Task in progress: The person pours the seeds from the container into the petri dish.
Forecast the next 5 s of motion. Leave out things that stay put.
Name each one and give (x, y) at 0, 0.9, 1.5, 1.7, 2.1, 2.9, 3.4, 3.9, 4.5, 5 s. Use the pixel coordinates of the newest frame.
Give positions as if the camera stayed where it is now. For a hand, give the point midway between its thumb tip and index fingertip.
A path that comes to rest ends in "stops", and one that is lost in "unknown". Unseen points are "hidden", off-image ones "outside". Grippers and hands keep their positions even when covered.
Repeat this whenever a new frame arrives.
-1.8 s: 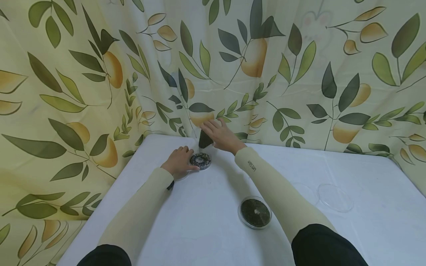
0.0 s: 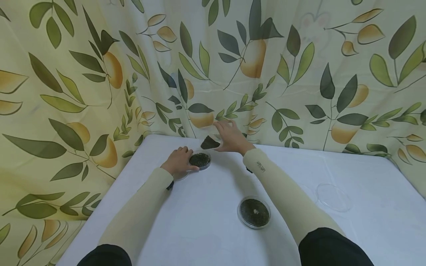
clear plastic seed container: (211, 139) (237, 149) (247, 152) (249, 153) (252, 155) stops
right hand: (221, 137) (249, 144) (259, 149) (262, 150) (265, 151) (240, 143) (220, 145) (212, 153) (210, 158) (210, 159)

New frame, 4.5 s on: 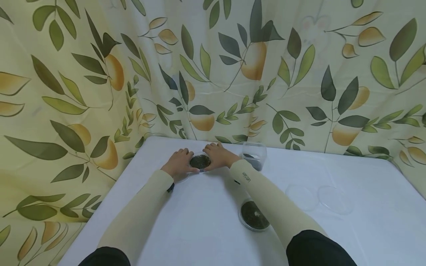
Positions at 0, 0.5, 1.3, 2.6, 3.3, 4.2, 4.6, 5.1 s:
small clear petri dish lid: hidden hidden hidden (178, 172) (177, 162) (197, 158) (201, 160) (202, 161)
left hand: (204, 163) (204, 163) (202, 160) (181, 172) (187, 160) (205, 155) (209, 157) (213, 158)
right hand: (210, 160) (211, 161) (212, 160) (212, 160) (212, 160) (213, 161) (218, 161) (220, 160)

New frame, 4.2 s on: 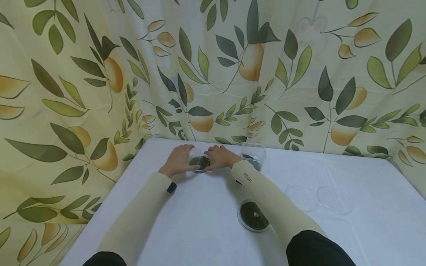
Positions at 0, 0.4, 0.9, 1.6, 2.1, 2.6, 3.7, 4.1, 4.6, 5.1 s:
left hand: (204, 156) (208, 158) (212, 159) (213, 158) (219, 152) (238, 153) (250, 153) (253, 154) (256, 154) (256, 155)
right hand: (212, 161) (217, 162) (219, 161) (219, 155) (230, 155) (251, 158) (308, 188) (314, 197) stops

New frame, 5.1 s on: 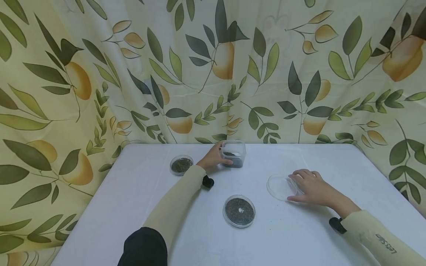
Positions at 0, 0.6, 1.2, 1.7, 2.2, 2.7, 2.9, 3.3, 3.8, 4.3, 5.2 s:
clear plastic seed container: (233, 154) (235, 154) (240, 154) (243, 156) (249, 157) (257, 158) (261, 159) (268, 161) (273, 163) (275, 164) (277, 165)
left hand: (237, 151) (238, 153) (243, 153) (246, 154) (252, 156) (259, 156) (263, 157) (269, 159) (273, 162) (276, 161) (278, 161)

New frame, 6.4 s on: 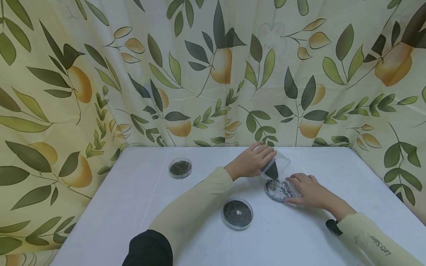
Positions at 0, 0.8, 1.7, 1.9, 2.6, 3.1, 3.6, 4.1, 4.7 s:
clear plastic seed container: (276, 166) (277, 165) (279, 164) (279, 164) (277, 163) (263, 162) (252, 162) (242, 162) (239, 159)
left hand: (277, 162) (280, 161) (280, 161) (281, 160) (279, 160) (264, 160) (254, 161) (243, 161) (242, 156)

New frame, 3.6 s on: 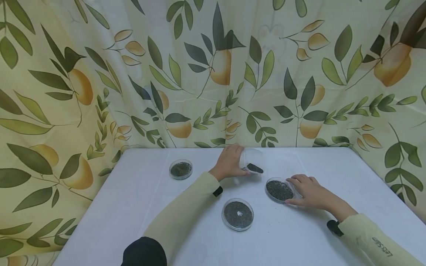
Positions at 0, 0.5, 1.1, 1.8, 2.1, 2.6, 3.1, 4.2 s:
clear plastic seed container: (252, 163) (243, 163) (239, 160) stops
left hand: (254, 162) (243, 161) (242, 157) (278, 178) (281, 183) (277, 188) stops

